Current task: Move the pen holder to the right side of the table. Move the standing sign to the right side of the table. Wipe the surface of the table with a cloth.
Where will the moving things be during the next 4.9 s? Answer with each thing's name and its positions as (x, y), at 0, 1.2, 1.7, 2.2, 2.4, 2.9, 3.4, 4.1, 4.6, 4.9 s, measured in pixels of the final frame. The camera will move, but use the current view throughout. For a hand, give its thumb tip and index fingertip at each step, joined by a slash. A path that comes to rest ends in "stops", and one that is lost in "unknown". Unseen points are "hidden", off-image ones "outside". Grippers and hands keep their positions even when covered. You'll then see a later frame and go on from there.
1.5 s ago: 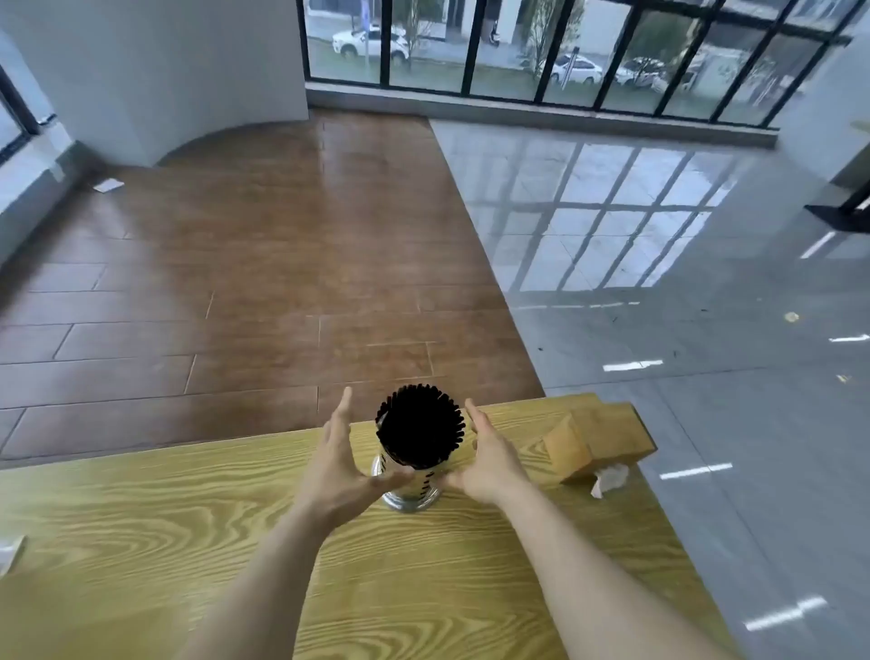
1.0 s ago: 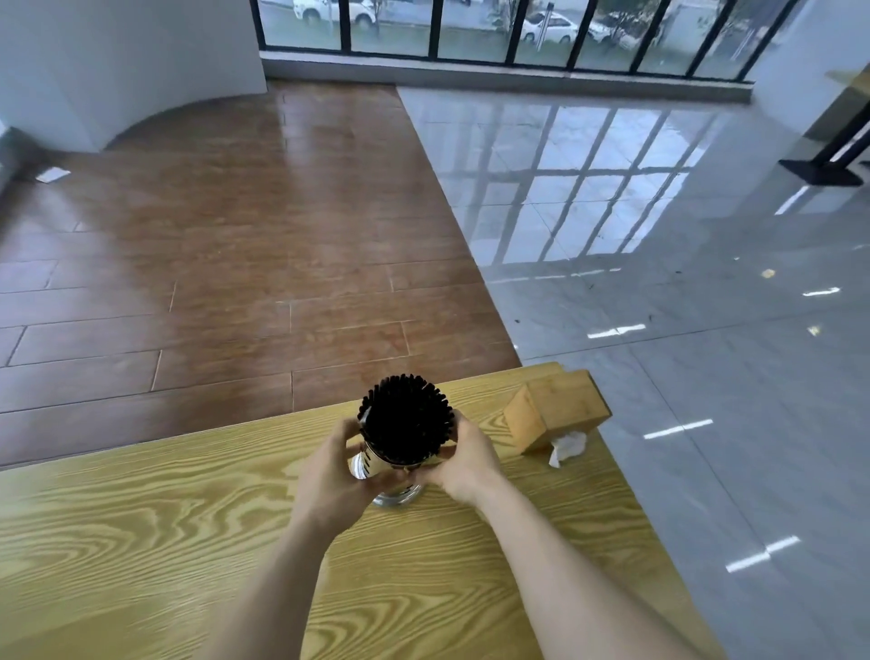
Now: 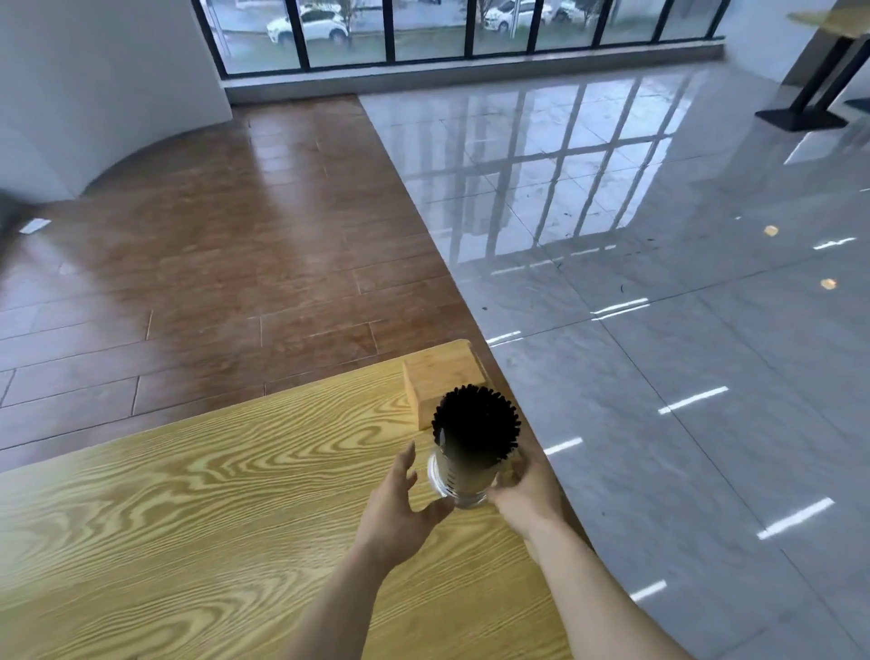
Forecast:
white acrylic standing sign: outside outside outside (156, 472) (303, 471) (486, 486) (512, 521) stops
left hand: (454, 501)/(411, 439) outside outside outside (28, 609)/(39, 517) (411, 615)/(408, 535) (365, 628)/(345, 548) outside outside outside
right hand: (483, 500)/(499, 448) outside outside outside/(19, 530) (223, 590)/(280, 505) (567, 553)/(577, 501) (548, 578)/(586, 551) outside outside outside/(167, 608)

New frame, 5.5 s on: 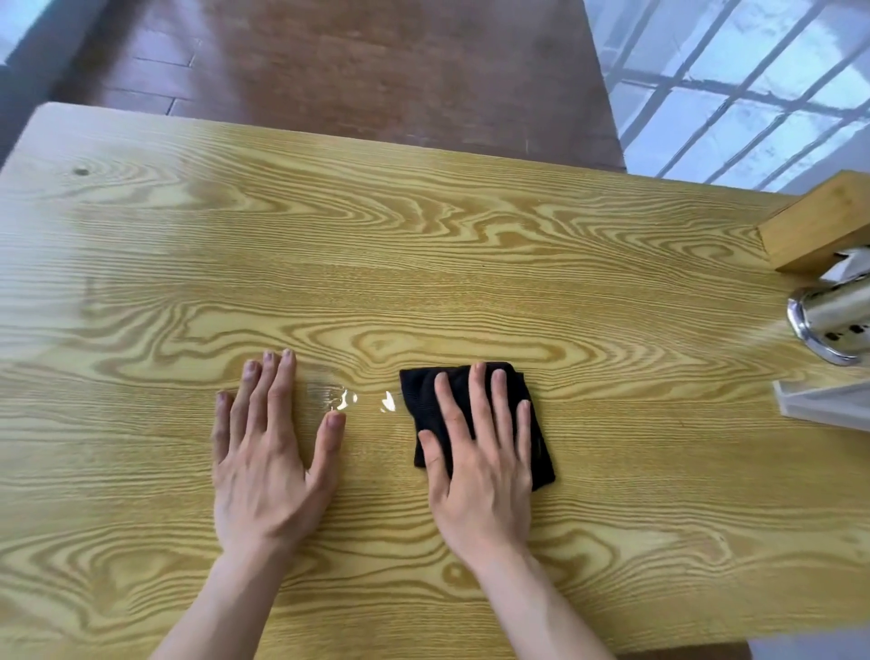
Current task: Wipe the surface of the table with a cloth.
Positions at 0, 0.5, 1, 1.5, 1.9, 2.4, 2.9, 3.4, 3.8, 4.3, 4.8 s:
black cloth: (473, 425) (353, 361) (459, 403) (338, 383) (493, 402) (379, 421) (543, 412) (601, 400) (724, 494) (573, 564) (421, 608)
left hand: (333, 409)/(287, 351) (315, 406)/(264, 349) (322, 409)/(287, 359) (299, 403)/(262, 354) (337, 412)/(284, 356) (319, 404)/(283, 354) (337, 406)/(291, 354) (345, 416)/(296, 358) (342, 414)/(295, 355) (374, 531)/(332, 452) (377, 603)/(341, 491)
right hand: (432, 429)/(451, 374) (306, 364)/(302, 326) (412, 419)/(424, 362) (272, 416)/(284, 353) (450, 411)/(465, 359) (324, 466)/(329, 390) (492, 400)/(525, 361) (571, 406)/(586, 360) (692, 482)/(718, 445) (523, 561)/(560, 509) (413, 609)/(444, 518)

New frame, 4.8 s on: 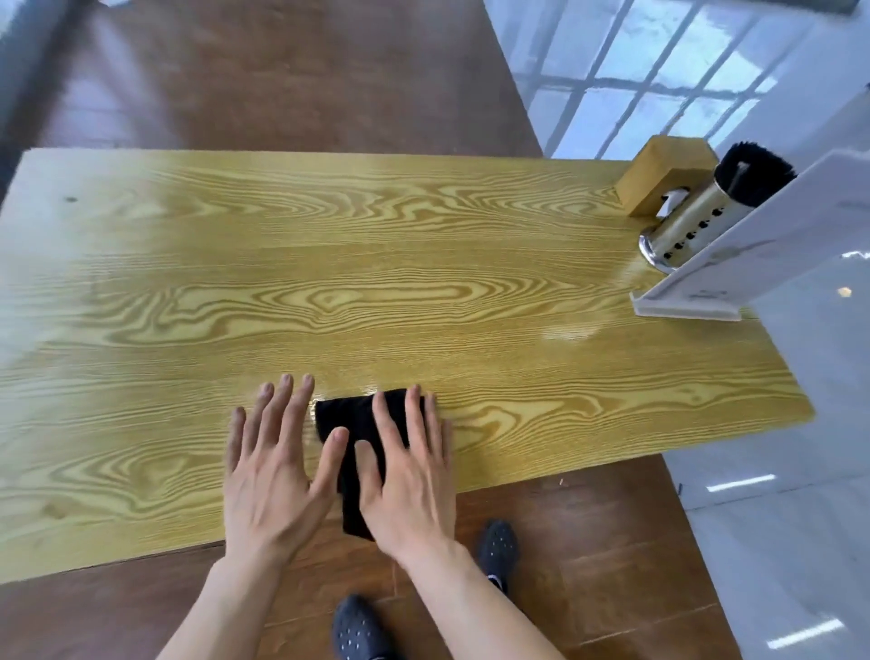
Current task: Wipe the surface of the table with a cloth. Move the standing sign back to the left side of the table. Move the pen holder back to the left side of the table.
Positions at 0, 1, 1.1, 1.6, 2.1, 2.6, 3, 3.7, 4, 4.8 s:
white acrylic standing sign: (754, 248) (754, 248) (754, 248) (712, 261) (416, 209) (134, 148) (113, 149) (126, 198) stops
left hand: (338, 431)/(307, 376) (839, 226)/(764, 197) (818, 234)/(748, 199) (777, 249)/(735, 201) (368, 171)/(331, 130) outside outside (16, 126)/outside (288, 149)/(255, 122) (765, 212)/(704, 172)
right hand: (364, 439)/(382, 390) outside/(858, 268) outside (839, 264)/(850, 233) (516, 192)/(512, 154) (141, 89)/(145, 67) (87, 78)/(95, 58) (167, 127)/(201, 94) (347, 167)/(370, 116) (755, 246)/(755, 242)

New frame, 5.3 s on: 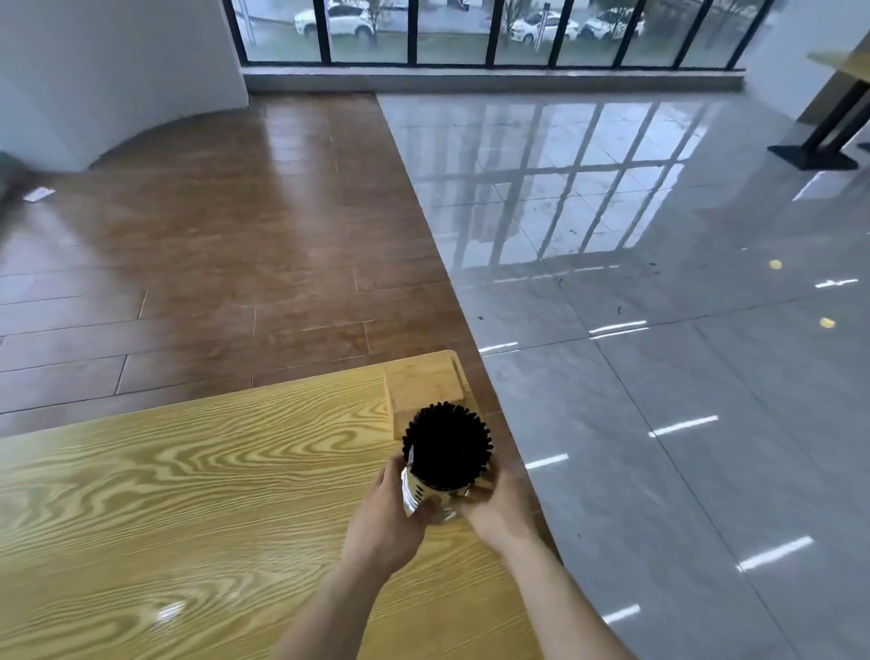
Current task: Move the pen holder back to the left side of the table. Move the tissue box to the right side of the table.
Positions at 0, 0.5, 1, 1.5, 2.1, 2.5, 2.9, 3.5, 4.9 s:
metal holder with black sticks: (443, 465) (330, 468) (248, 414) (253, 407) stops
left hand: (439, 495)/(414, 455) (309, 494)/(292, 458) (221, 436)/(207, 409) (229, 427)/(214, 399) (272, 484)/(259, 465) (377, 455)/(367, 443) (411, 416)/(376, 391) (389, 388)/(386, 377) (392, 408)/(372, 393)
right hand: (444, 512)/(460, 470) (328, 510)/(348, 460) (242, 444)/(266, 403) (246, 434)/(271, 395) (312, 484)/(335, 464) (440, 460)/(449, 458) (446, 417)/(458, 386) (453, 372)/(452, 364) (462, 389)/(475, 375)

